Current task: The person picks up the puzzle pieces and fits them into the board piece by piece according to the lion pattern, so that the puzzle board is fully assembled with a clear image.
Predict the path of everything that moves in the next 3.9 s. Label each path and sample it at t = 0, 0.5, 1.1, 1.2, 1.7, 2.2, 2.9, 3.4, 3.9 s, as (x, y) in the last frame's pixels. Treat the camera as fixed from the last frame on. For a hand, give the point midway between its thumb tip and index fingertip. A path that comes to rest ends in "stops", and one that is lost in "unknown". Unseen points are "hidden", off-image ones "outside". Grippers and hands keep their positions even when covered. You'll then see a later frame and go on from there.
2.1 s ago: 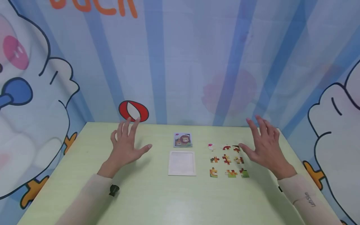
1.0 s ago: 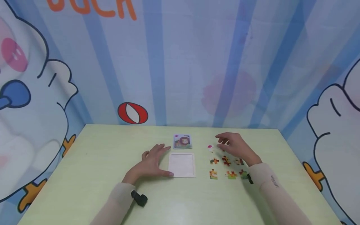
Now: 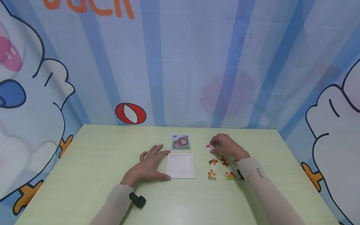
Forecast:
white puzzle piece with pink mark: (209, 148) (207, 148) (193, 150) (191, 150) (182, 156) (178, 158) (173, 158) stops
right hand: (207, 145) (207, 143) (194, 144) (192, 145) (183, 149) (179, 151) (175, 153) stops

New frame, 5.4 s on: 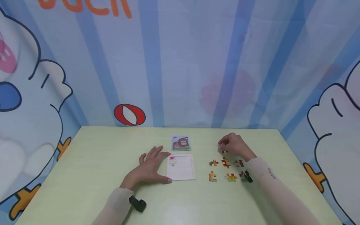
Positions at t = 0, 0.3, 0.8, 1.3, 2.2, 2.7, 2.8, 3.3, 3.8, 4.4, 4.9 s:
pale puzzle piece with brown mane arc: (224, 151) (223, 150) (223, 149) (218, 148) (192, 151) (184, 154) (183, 155) (181, 159) stops
right hand: (214, 143) (219, 145) (219, 146) (215, 142) (191, 146) (183, 148) (182, 149) (180, 152) (180, 154) (180, 154) (191, 146)

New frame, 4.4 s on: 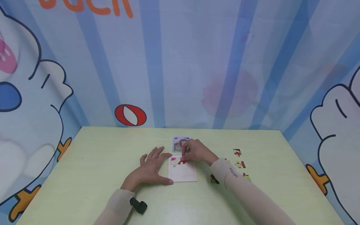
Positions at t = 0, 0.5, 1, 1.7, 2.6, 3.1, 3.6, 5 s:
dark green and brown corner puzzle piece: (237, 152) (237, 152) (237, 152) (238, 152) (236, 149) (225, 143) (211, 145) (189, 160)
right hand: (181, 155) (193, 147) (209, 143) (232, 145) (232, 144) (221, 139) (208, 141) (188, 154)

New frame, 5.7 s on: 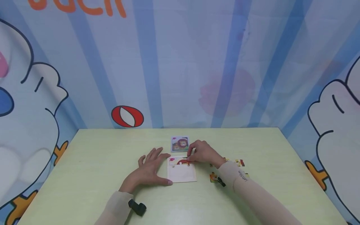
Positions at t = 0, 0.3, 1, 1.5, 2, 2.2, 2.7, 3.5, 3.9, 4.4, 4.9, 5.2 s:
green and orange edge puzzle piece: (214, 164) (214, 164) (214, 164) (214, 164) (214, 164) (214, 164) (214, 162) (198, 158) (186, 161) (177, 165) (174, 166) (174, 168)
right hand: (187, 155) (187, 155) (188, 155) (198, 150) (210, 156) (212, 158) (212, 158) (198, 152) (186, 154) (178, 158) (175, 159) (175, 160)

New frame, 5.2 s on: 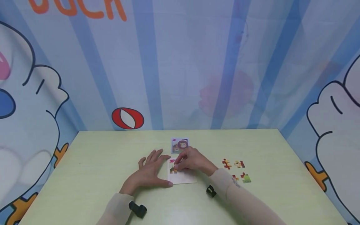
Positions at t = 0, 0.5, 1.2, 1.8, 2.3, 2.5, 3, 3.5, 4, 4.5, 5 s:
right hand: (175, 162) (175, 164) (176, 163) (176, 163) (176, 163) (175, 164) (176, 156) (196, 147) (216, 151) (223, 157) (221, 159)

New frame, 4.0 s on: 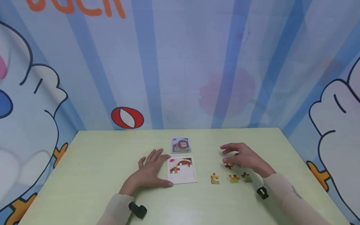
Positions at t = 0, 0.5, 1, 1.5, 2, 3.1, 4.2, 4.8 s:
red and yellow center puzzle piece: (228, 164) (228, 164) (227, 163) (228, 161) (219, 158) (189, 162) (181, 168) (181, 168)
right hand: (217, 150) (223, 156) (221, 158) (223, 156) (215, 151) (188, 155) (181, 161) (180, 161)

